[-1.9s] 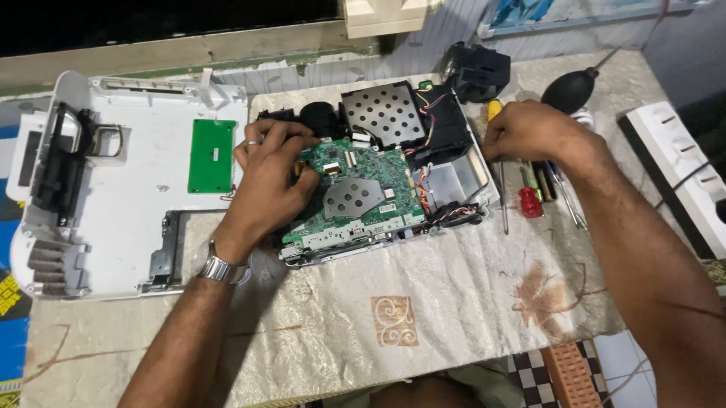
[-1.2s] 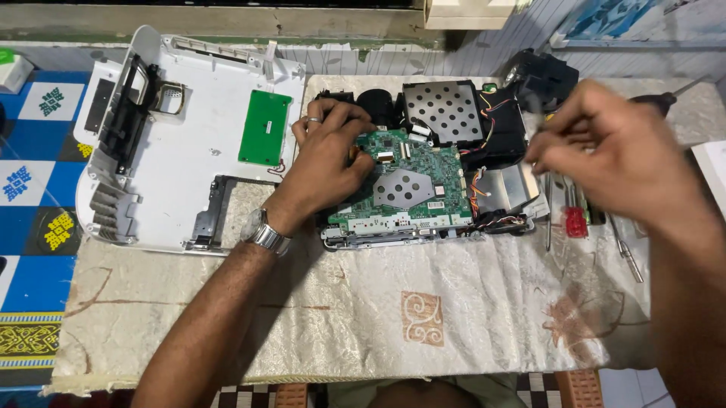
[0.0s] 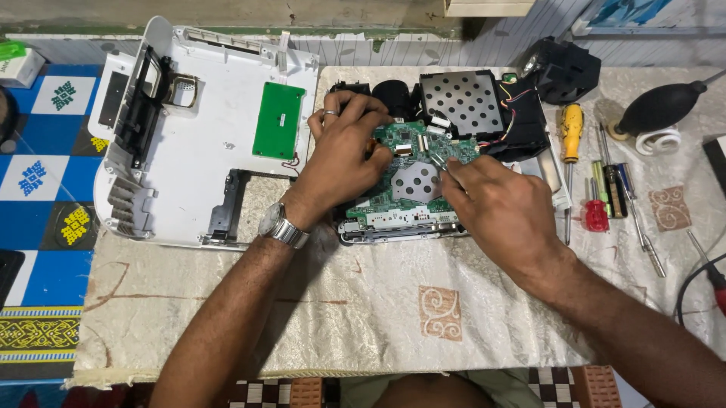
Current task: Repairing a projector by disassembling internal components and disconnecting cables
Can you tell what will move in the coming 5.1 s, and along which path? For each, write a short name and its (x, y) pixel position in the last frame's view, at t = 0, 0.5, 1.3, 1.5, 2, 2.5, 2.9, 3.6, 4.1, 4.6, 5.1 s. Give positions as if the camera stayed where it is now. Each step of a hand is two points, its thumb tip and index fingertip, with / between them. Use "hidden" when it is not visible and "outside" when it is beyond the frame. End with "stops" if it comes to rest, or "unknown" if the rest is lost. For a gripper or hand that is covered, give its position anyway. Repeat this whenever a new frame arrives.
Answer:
metal tweezers: (445, 168) (443, 167) (468, 158) (469, 109) (421, 82) (433, 90) (425, 103) (422, 105) (412, 104) (416, 104) (414, 110)
right hand: (445, 174)/(449, 173) (442, 176)/(447, 169) (462, 163)/(465, 157) (482, 115)/(478, 108) (404, 96)/(425, 102) (447, 79)/(432, 77) (438, 92)/(418, 98) (423, 108)/(413, 114) (418, 106)/(405, 114) (417, 103)/(409, 110) (419, 100)/(420, 117)

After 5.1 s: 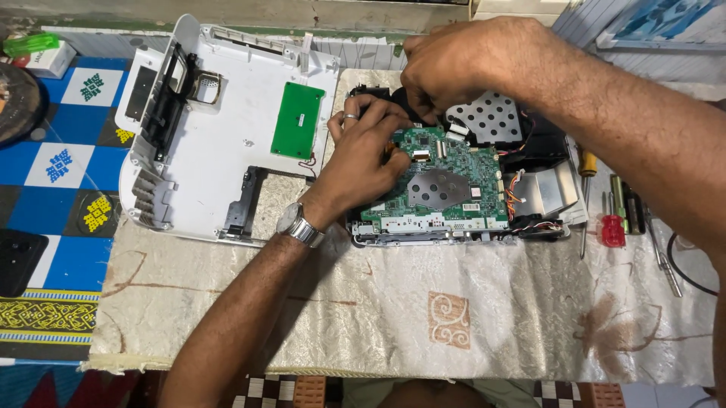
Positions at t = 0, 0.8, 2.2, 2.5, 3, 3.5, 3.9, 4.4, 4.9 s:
metal tweezers: (437, 116) (436, 101) (595, 112) (588, 214) (584, 231) (577, 234) (577, 234) hidden hidden
left hand: (397, 156)/(410, 132) (400, 155)/(411, 131) (451, 162)/(441, 134) (452, 161)/(446, 146) (441, 152)/(437, 135) (418, 147)/(418, 132) (413, 144)/(415, 133) (397, 154)/(396, 148) (397, 153)/(391, 135)
right hand: (443, 106)/(443, 124) (442, 117)/(434, 131) (600, 132)/(606, 122) (589, 191)/(589, 181) (598, 201)/(585, 186) (468, 161)/(462, 137) (450, 163)/(436, 139) (446, 160)/(431, 135) (446, 166)/(439, 136)

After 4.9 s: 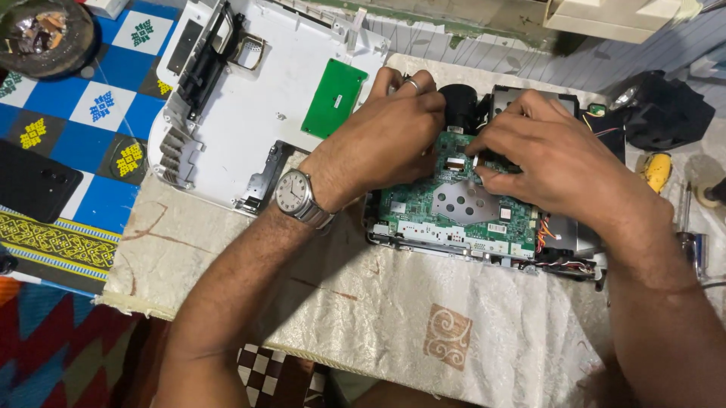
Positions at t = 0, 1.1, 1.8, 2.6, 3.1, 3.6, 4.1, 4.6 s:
left hand: (429, 156)/(427, 135) (465, 314)/(485, 270) (473, 309)/(507, 280) (491, 300)/(528, 270) (493, 290)/(530, 268) (507, 278)/(527, 264) stops
right hand: (479, 179)/(478, 146) (487, 192)/(476, 154) (488, 185)/(474, 149) (489, 187)/(478, 149) (488, 185)/(481, 148) (489, 182)/(482, 146) (490, 186)/(482, 146) (491, 188)/(481, 147)

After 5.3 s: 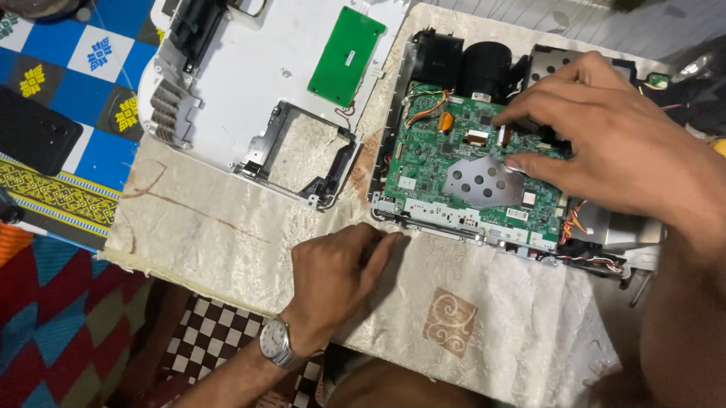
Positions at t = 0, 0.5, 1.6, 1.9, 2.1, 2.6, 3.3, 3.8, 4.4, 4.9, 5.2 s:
green projector mainboard: (476, 170) (477, 170) (460, 169) (462, 169) (462, 168) (464, 167) (467, 171) (467, 177) (475, 171) stops
left hand: (393, 240)/(380, 253) (398, 232)/(390, 233) (375, 212)/(378, 196) (393, 241)/(377, 203) (393, 234)/(376, 197) (395, 227)/(376, 195) (401, 240)/(375, 193) (388, 236)/(375, 195) (388, 230)/(370, 206) (388, 236)/(373, 203) (381, 237)/(375, 201)
right hand: (516, 173)/(500, 120) (506, 197)/(495, 128) (431, 243)/(411, 217) (436, 247)/(413, 220) (438, 247)/(413, 220) (437, 247)/(412, 224) (438, 246)/(409, 219) (452, 257)/(443, 221) (421, 261)/(411, 223) (433, 266)/(409, 231) (466, 289)/(454, 275)

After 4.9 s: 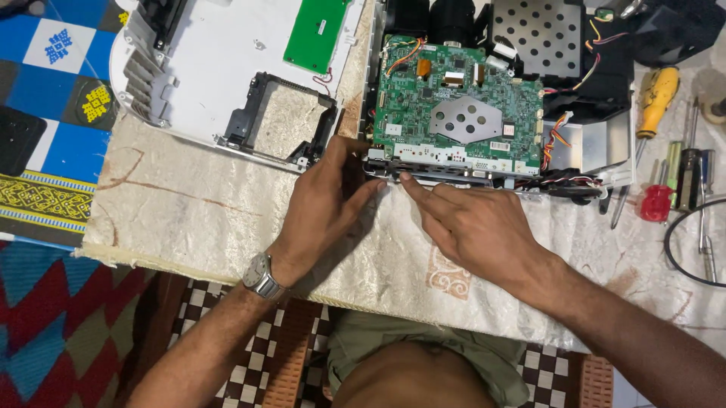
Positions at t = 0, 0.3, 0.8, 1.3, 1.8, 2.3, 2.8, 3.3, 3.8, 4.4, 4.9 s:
small screw: hidden hidden hidden hidden hidden hidden hidden hidden (601, 197) (565, 239) (541, 227)
left hand: (382, 183)/(363, 151) (376, 180)/(366, 143) (384, 152)/(372, 158) (385, 148)/(374, 146) (469, 234)/(490, 183) (466, 236)/(499, 189) (530, 271)/(573, 248) (515, 261)/(560, 240) (545, 221)/(562, 203) (547, 238)/(574, 233) (538, 226)/(527, 231)
right hand: (428, 212)/(401, 175) (463, 223)/(450, 211) (500, 172)/(508, 168) (514, 185)/(509, 164) (614, 149)/(619, 141) (696, 129)/(694, 124) (651, 100)/(638, 93) (648, 102)/(650, 98) (611, 201)/(624, 178) (559, 250)/(605, 241) (680, 132)/(682, 141)

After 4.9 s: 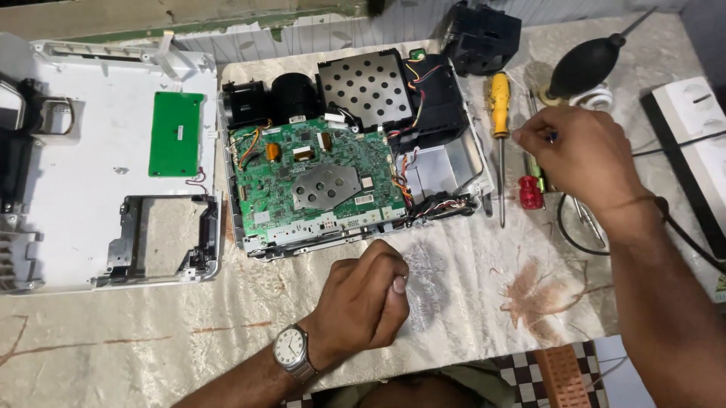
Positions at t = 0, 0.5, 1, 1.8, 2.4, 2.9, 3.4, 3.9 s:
yellow-handled screwdriver: (499, 105) (515, 99) (550, 128) (555, 161) (549, 149) (487, 173) (482, 182) (475, 196)
small screw: (405, 278) (411, 261) (386, 245) (371, 217) (367, 233) hidden hidden hidden
left hand: (399, 279)/(397, 283) (408, 266)/(403, 260) (370, 251)/(383, 245) (359, 229)/(372, 220) (353, 236)/(360, 189) (271, 223)/(302, 189) (279, 220)/(309, 190) (290, 221)/(319, 192)
right hand: (517, 134)/(525, 138) (520, 134)/(526, 143) (519, 153)/(515, 162) (491, 182)/(486, 173) (453, 175)/(449, 198) (399, 222)/(398, 219) (394, 221)/(392, 218) (394, 232)/(390, 227)

